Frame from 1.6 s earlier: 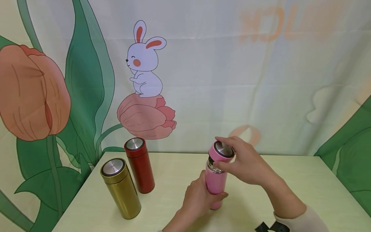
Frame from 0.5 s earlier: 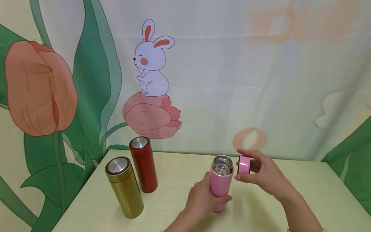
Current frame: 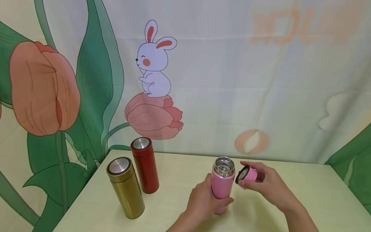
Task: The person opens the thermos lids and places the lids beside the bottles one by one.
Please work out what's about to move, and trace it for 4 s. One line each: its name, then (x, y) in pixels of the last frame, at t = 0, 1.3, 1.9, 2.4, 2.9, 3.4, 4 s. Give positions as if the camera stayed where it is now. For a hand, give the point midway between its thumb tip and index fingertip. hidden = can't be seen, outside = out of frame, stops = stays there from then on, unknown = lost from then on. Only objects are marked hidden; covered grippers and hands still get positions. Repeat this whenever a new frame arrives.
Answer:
pink thermos lid: (246, 176) (245, 189) (244, 192) (244, 195) (242, 196) (240, 200) (238, 202)
right hand: (230, 167) (230, 181) (230, 184) (230, 186) (229, 187) (227, 193) (227, 195)

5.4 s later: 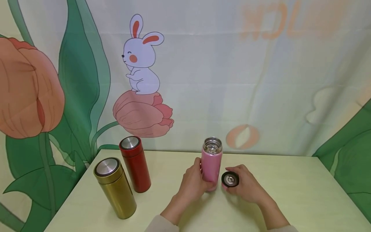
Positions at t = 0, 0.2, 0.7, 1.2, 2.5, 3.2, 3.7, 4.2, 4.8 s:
pink thermos bottle: (211, 164) (210, 160) (207, 152) stops
pink thermos lid: (230, 180) (231, 175) (229, 168) (225, 166) stops
left hand: (204, 167) (203, 162) (201, 154) (202, 151) (195, 152) (187, 164) (180, 179) (167, 193) (142, 206)
right hand: (217, 171) (218, 166) (218, 159) (216, 156) (218, 158) (215, 167) (200, 178) (181, 187) (156, 195)

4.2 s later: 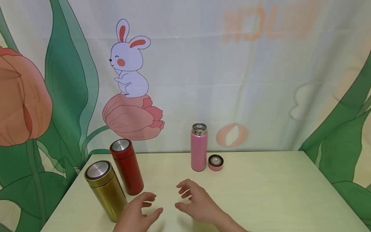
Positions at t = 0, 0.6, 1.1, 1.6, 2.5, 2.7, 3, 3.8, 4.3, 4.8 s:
gold thermos bottle: (110, 196) (110, 196) (110, 196) (110, 195) (111, 195) (115, 194) (125, 194) (154, 192) (172, 189) (188, 186)
gold thermos lid with steel top: (99, 173) (99, 173) (99, 173) (99, 173) (100, 169) (105, 169) (118, 168) (150, 166) (170, 163) (188, 161)
left hand: (160, 193) (135, 208) (113, 207) (117, 192) (120, 189) (124, 188) (133, 188) (157, 185) (172, 184) (186, 181)
right hand: (173, 187) (149, 196) (138, 198) (130, 200) (131, 199) (134, 196) (139, 194) (160, 190) (173, 186) (186, 184)

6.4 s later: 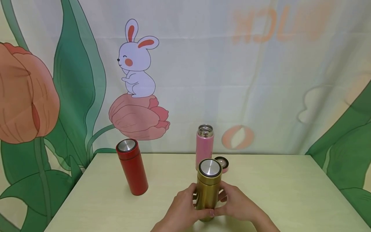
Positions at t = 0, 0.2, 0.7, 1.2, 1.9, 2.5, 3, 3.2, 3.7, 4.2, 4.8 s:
right hand: (203, 191) (202, 191) (202, 192) (204, 192) (208, 171) (200, 166) (196, 169) stops

